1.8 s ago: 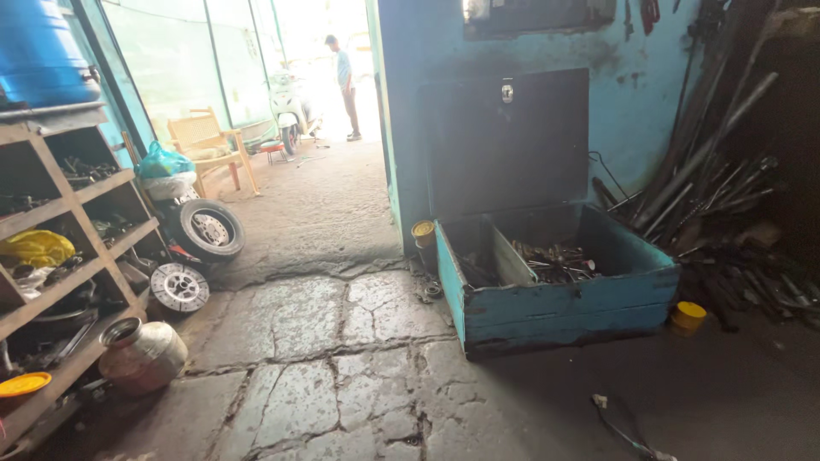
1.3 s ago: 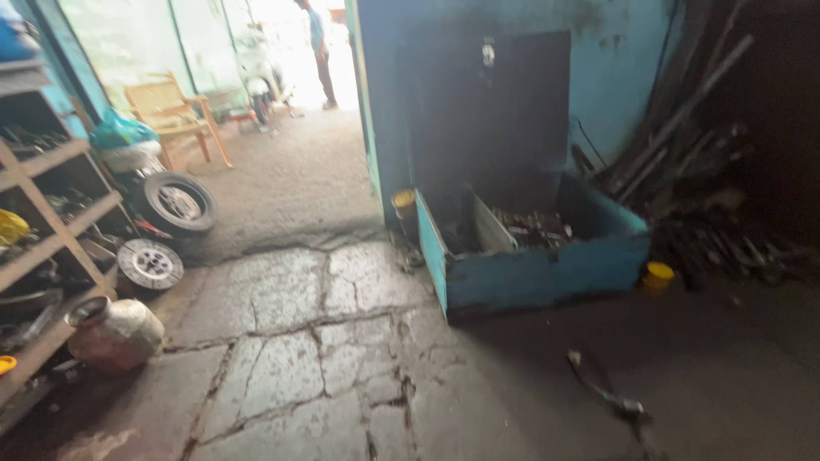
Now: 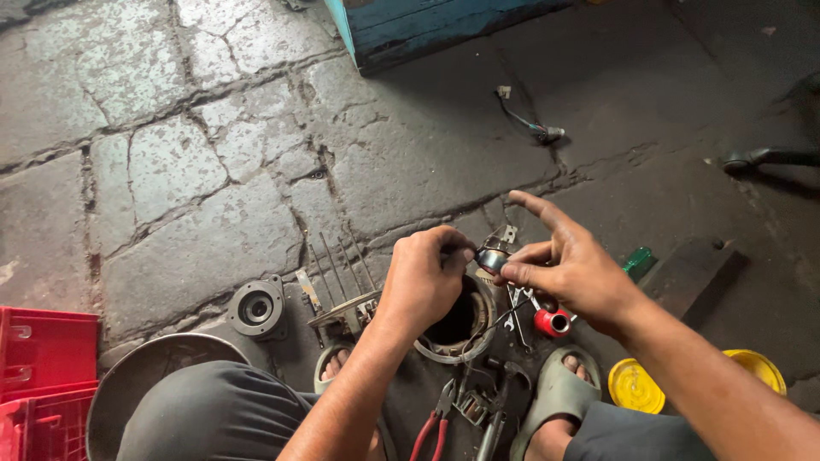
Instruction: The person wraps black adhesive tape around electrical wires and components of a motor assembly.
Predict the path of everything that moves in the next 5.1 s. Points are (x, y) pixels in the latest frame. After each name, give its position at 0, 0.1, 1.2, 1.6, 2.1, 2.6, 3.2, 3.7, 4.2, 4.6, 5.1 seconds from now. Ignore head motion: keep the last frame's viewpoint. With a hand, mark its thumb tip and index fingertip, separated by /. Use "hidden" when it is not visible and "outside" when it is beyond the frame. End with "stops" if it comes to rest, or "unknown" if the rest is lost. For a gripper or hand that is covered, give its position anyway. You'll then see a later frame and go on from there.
black adhesive tape roll: (492, 260) (502, 262) (478, 245) (489, 245) (492, 255) (492, 265) (472, 239) (494, 259) (491, 257) (488, 257) (491, 243)
left hand: (466, 252)/(466, 237) (467, 254)/(468, 224) (468, 253)/(447, 197) (474, 248)/(450, 204) (475, 258)/(469, 251) (456, 260)/(452, 223) (480, 256)/(437, 201) (475, 261)/(474, 251) (468, 257)/(469, 251) (471, 259)/(463, 253) (466, 258)/(469, 232)
right hand: (508, 270)/(513, 196) (517, 256)/(517, 190) (495, 261)/(495, 252) (497, 273)/(529, 183) (507, 263)/(519, 170) (511, 264)/(516, 184) (514, 263)/(523, 197) (514, 257)/(511, 199) (513, 260)/(510, 206) (506, 266)/(508, 211) (536, 218)/(530, 201)

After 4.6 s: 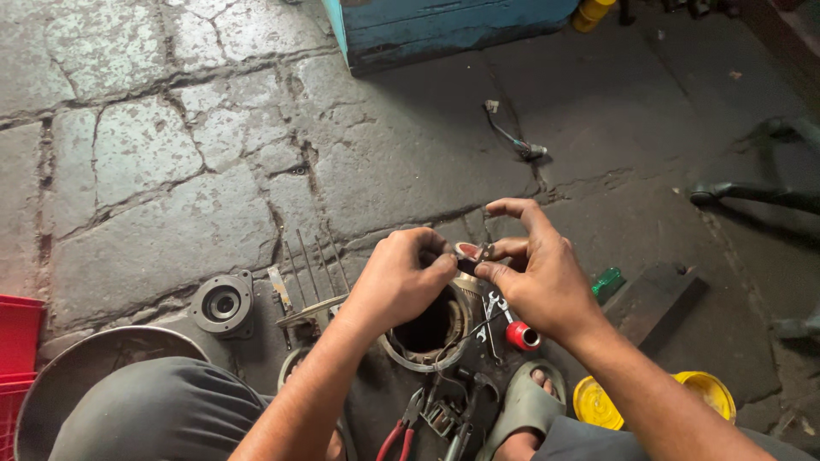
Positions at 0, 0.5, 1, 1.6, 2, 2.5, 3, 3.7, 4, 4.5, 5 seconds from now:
black adhesive tape roll: (468, 257) (472, 244) (459, 245) (471, 253) (474, 255) (483, 269) (451, 233) (461, 240) (466, 265) (475, 261) (476, 268)
left hand: (451, 259)/(441, 253) (446, 258)/(449, 231) (451, 249)/(434, 195) (453, 258)/(446, 248) (452, 251)/(448, 240) (450, 256)/(449, 225) (471, 268)/(440, 194) (455, 253)/(414, 186) (455, 251)/(427, 194) (460, 267)/(449, 258) (449, 260)/(449, 223)
right hand: (485, 268)/(490, 213) (519, 222)/(513, 205) (495, 254)/(504, 193) (479, 267)/(494, 199) (486, 268)/(501, 207) (506, 267)/(509, 214) (509, 229)/(508, 213) (484, 262)/(480, 260) (475, 281)/(470, 242) (492, 269)/(492, 232) (493, 279)/(502, 241)

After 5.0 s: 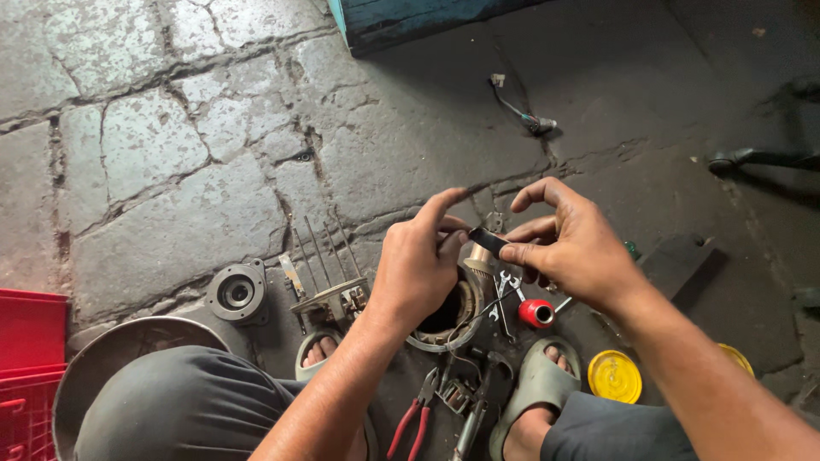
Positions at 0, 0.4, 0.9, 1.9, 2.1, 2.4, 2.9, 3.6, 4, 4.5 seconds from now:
black adhesive tape roll: (488, 241) (476, 214) (463, 205) (470, 219) (475, 224) (484, 229) (485, 236) (499, 241) (508, 247) (468, 215)
left hand: (459, 234)/(458, 195) (467, 244)/(441, 158) (467, 237)/(449, 172) (478, 253)/(481, 216) (475, 242)/(470, 196) (480, 239)/(466, 208) (481, 253)/(475, 245) (481, 245)/(470, 233) (470, 240)/(465, 186) (477, 232)/(421, 169)
right hand: (506, 251)/(514, 212) (545, 181)/(513, 177) (497, 223)/(491, 232) (503, 236)/(503, 234) (500, 234)/(497, 240) (504, 230)/(501, 233) (502, 228)/(505, 228) (506, 254)/(506, 200) (530, 260)/(517, 185) (516, 208)/(527, 138)

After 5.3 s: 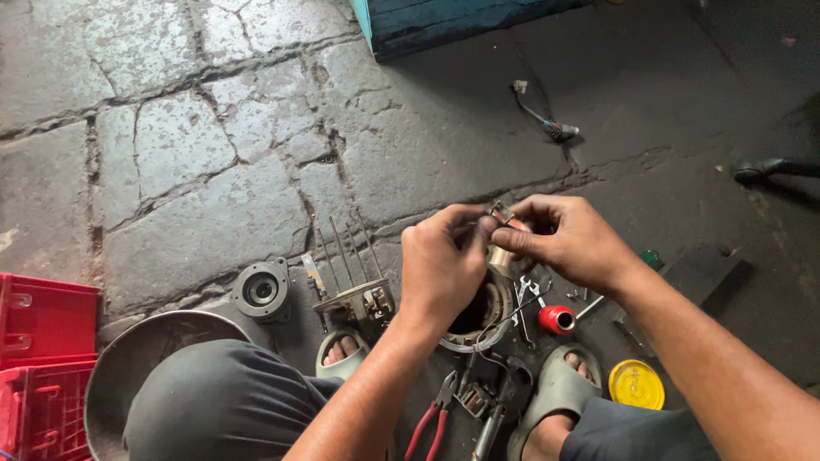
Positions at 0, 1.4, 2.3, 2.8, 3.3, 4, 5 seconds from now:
left hand: (492, 224)/(485, 204) (468, 194)/(462, 196) (488, 208)/(489, 226) (497, 222)/(485, 215) (480, 218)/(494, 229) (490, 227)/(486, 221) (451, 208)/(451, 187)
right hand: (499, 237)/(495, 224) (524, 256)/(506, 265) (512, 214)/(504, 204) stops

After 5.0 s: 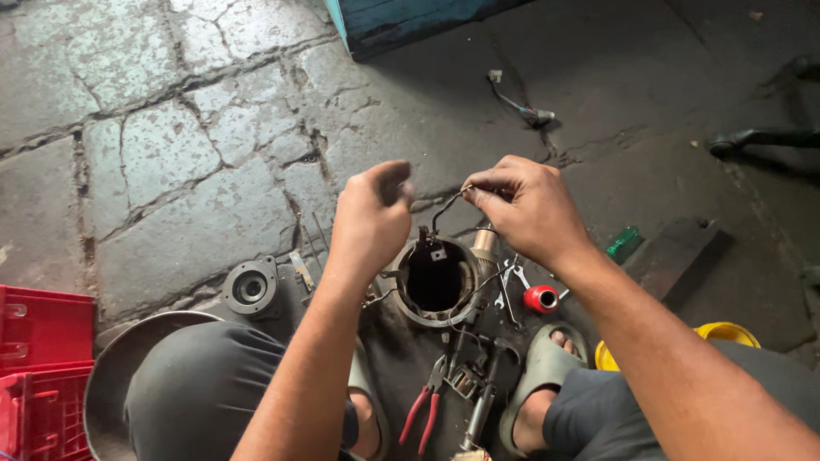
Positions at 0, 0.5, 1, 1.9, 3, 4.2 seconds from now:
cylindrical motor housing with wires: (437, 282) (437, 282) (437, 282) (437, 282) (404, 273) (390, 269)
left hand: (417, 190)/(417, 171) (402, 181)/(392, 176) (424, 240)/(419, 212) (432, 247)/(449, 225) (428, 235)/(435, 224) (413, 233)/(420, 238)
right hand: (470, 193)/(467, 184) (485, 201)/(483, 182) (452, 239)/(454, 230) (470, 212)/(472, 236) (464, 218)/(457, 229) (424, 236)/(424, 222)

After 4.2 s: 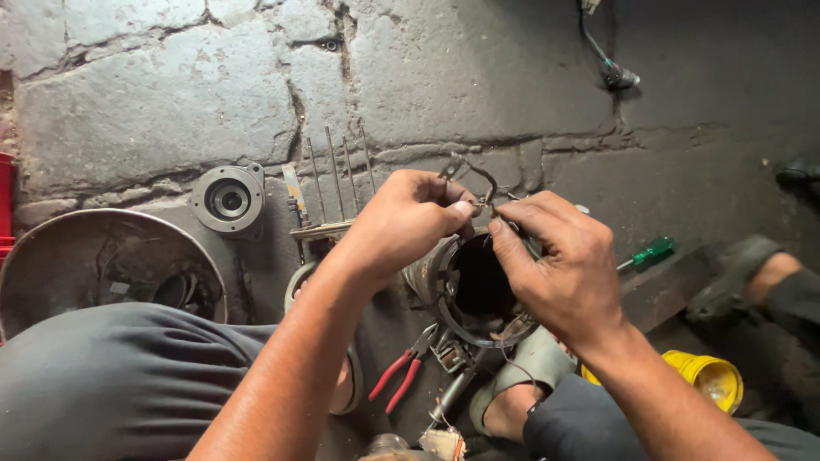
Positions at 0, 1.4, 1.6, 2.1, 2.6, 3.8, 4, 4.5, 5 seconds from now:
cylindrical motor housing with wires: (482, 284) (493, 292) (502, 289) (506, 297) (505, 300) (503, 294) (504, 293) (523, 297) (518, 297)
left hand: (471, 207)/(474, 214) (479, 212)/(474, 222) (472, 209)/(475, 207) (478, 244)/(480, 231) (485, 232)/(477, 220) (475, 228)/(473, 232) (474, 227)/(472, 227) (468, 221)/(473, 226) (456, 240)/(479, 227)
right hand: (497, 225)/(501, 206) (519, 275)/(509, 271) (500, 274)/(495, 270) (491, 285)/(503, 267) (516, 276)/(514, 263) (500, 276)/(492, 258) (512, 276)/(498, 260) (523, 280)/(508, 258) (519, 282)/(506, 262)

